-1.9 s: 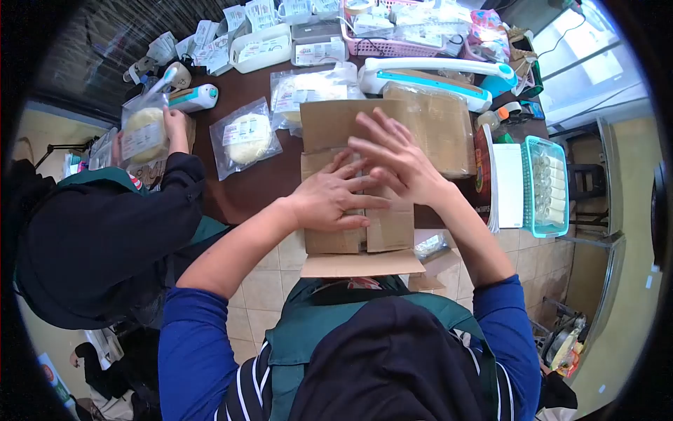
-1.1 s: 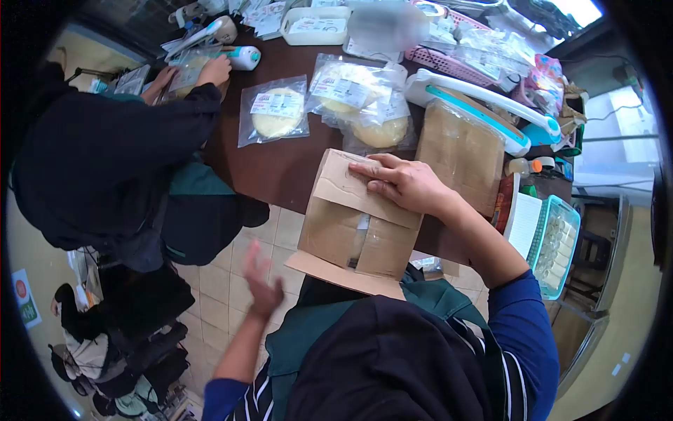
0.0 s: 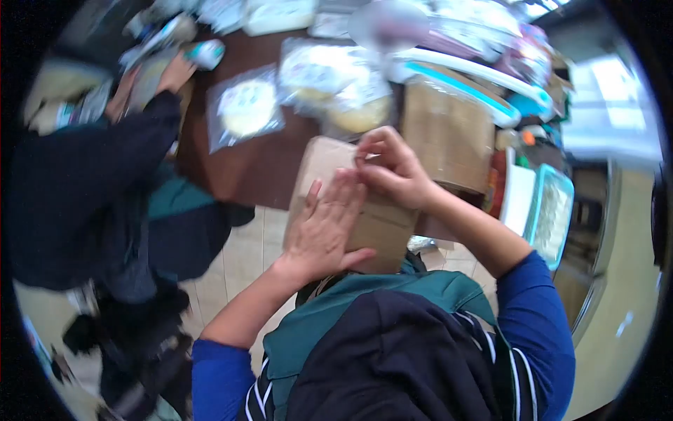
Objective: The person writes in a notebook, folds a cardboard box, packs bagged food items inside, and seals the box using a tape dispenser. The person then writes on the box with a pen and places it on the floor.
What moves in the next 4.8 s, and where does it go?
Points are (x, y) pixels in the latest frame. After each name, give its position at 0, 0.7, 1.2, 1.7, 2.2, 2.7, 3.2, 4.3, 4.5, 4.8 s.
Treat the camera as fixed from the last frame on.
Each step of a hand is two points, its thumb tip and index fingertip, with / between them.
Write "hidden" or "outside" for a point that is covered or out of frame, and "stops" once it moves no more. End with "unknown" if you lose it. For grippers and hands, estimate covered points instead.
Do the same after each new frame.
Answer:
cardboard box with handwriting: (352, 208) (365, 205) (370, 206) (375, 206) (362, 208) (352, 201) (352, 201) (361, 207) (364, 205) (370, 209)
red plaid notebook: (510, 192) (499, 204) (492, 201) (493, 193) stops
green and yellow tape dispenser: (523, 160) (523, 160) (523, 160) (519, 177) (503, 186) (393, 225) (395, 227) (369, 219) (431, 239) (430, 245)
left hand: (371, 253)/(355, 187) (361, 247)/(368, 197) unknown
right hand: (364, 168)/(363, 145) (538, 201)/(539, 197) (525, 208)/(528, 205) (516, 191)/(528, 182) (511, 237)/(534, 175) (417, 258)/(408, 207) (415, 263)/(409, 214) (405, 265)/(381, 221) (452, 270)/(441, 236) (450, 273)/(444, 246)

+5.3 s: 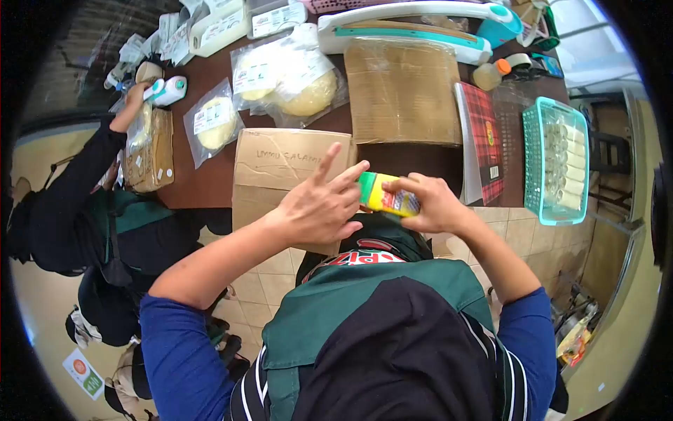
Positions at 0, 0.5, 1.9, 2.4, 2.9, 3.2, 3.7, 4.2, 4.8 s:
cardboard box with handwriting: (291, 187) (288, 190) (431, 300) (443, 284) (439, 285) (442, 282) (441, 273) stops
red plaid notebook: (480, 143) (480, 143) (480, 143) (480, 143) (480, 143) (480, 143) (480, 143) (478, 144) (502, 169)
green and yellow tape dispenser: (387, 196) (423, 115) stops
left hand: (357, 229)/(352, 201) (337, 193)/(332, 148) (443, 308)/(452, 280) (444, 289)/(459, 272) (437, 291)/(452, 272) (434, 278)/(448, 264) (441, 196)/(442, 182) (457, 159)/(457, 154) (445, 172)/(457, 164)
right hand: (406, 217)/(390, 186) (400, 159)/(413, 124) (448, 307)/(443, 294) (447, 303)/(438, 293) (446, 299)/(438, 298) (449, 297)/(449, 304) (498, 222)/(516, 210) (495, 195)/(505, 181) (507, 216)/(501, 213)

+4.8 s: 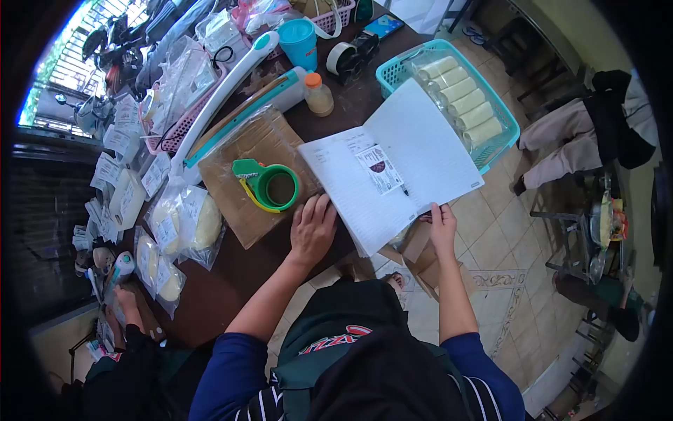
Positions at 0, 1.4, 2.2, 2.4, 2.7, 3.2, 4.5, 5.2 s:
red plaid notebook: (389, 168) (378, 171) (380, 170) (380, 172) (382, 173) (381, 173) (371, 180) (400, 187)
ballpoint pen: (397, 179) (384, 165) (375, 152) (373, 153) (369, 152) (376, 145) (375, 191) hidden
printed product label: (379, 169) (359, 169) (364, 202) (365, 202) (364, 202) (364, 201) (371, 198) hidden
left hand: (331, 219)/(334, 205) (356, 235)/(347, 202) (357, 236)/(353, 206) (357, 237)/(353, 206) (357, 237)/(353, 207) (358, 237)/(353, 205) (347, 215)/(348, 206) (414, 276)/(430, 258)
right hand: (434, 201)/(427, 203) (367, 156)/(370, 153) (360, 146)/(365, 153) (362, 143)/(368, 154) (362, 144)/(368, 154) (378, 144)/(383, 156) (408, 209)/(404, 210) (444, 288)/(447, 291)

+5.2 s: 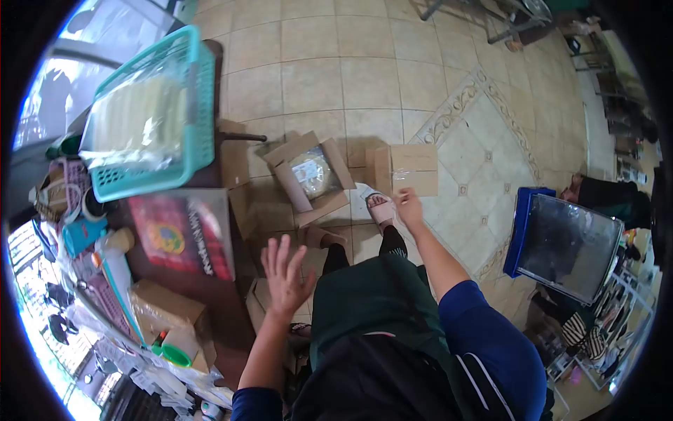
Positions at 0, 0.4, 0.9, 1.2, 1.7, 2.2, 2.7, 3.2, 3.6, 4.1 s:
cardboard box with handwriting: (411, 171) (411, 171) (411, 171) (411, 171) (411, 171) (375, 158) (335, 115) (404, 135) (382, 124) (381, 124)
open box with bagged flatbread: (311, 177) (311, 177) (309, 166) (299, 132) (285, 133) stops
second sealed cardboard box: (376, 164) (376, 164) (376, 164) (377, 158) (382, 155) (362, 140) (340, 126) stops
left hand: (309, 263)/(295, 240) (350, 180)/(324, 176) (288, 176)/(284, 179) (261, 145)/(256, 147) (343, 165)/(341, 153) (343, 157)/(352, 159) (311, 130)/(315, 127) (366, 134)/(369, 139) (374, 146)/(369, 144) (361, 267)/(350, 257)
right hand: (392, 196)/(400, 192) (450, 167)/(449, 166) (426, 218)/(424, 221) (448, 197)/(440, 198) (435, 174)/(425, 180) (391, 138)/(381, 146) (361, 98)/(354, 100) (425, 138)/(419, 137) (397, 126)/(401, 125) (386, 188)/(392, 172)

